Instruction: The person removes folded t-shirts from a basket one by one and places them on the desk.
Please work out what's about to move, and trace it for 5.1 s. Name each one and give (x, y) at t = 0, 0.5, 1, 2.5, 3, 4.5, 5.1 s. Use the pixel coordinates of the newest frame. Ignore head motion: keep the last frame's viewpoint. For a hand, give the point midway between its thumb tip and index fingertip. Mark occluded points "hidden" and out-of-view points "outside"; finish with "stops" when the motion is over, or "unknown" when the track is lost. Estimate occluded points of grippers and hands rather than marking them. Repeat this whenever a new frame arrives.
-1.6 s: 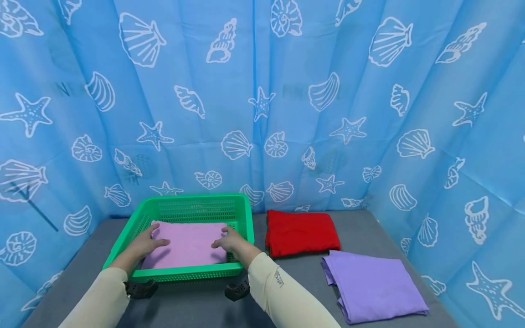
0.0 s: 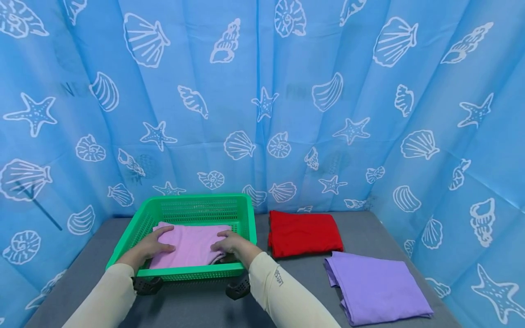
folded pink t-shirt: (190, 248) (190, 247) (190, 245) (193, 234) (206, 234) (271, 266) (302, 278)
left hand: (179, 237) (178, 236) (176, 234) (171, 217) (185, 217) (243, 259) (277, 274)
right hand: (219, 242) (220, 242) (220, 238) (232, 224) (249, 224) (314, 256) (345, 268)

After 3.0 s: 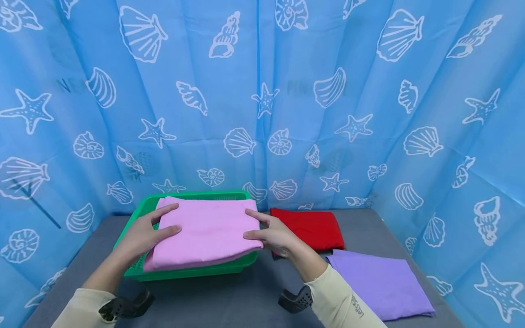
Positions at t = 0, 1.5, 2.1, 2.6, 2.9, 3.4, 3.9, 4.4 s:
folded pink t-shirt: (206, 232) (271, 265) (303, 278) (315, 283) (316, 288) (310, 290) (306, 290) (305, 291)
left hand: (184, 215) (243, 259) (278, 274) (289, 282) (291, 287) (285, 292) (279, 290) (276, 292)
right hand: (249, 223) (315, 255) (346, 267) (357, 272) (358, 277) (349, 281) (343, 282) (342, 283)

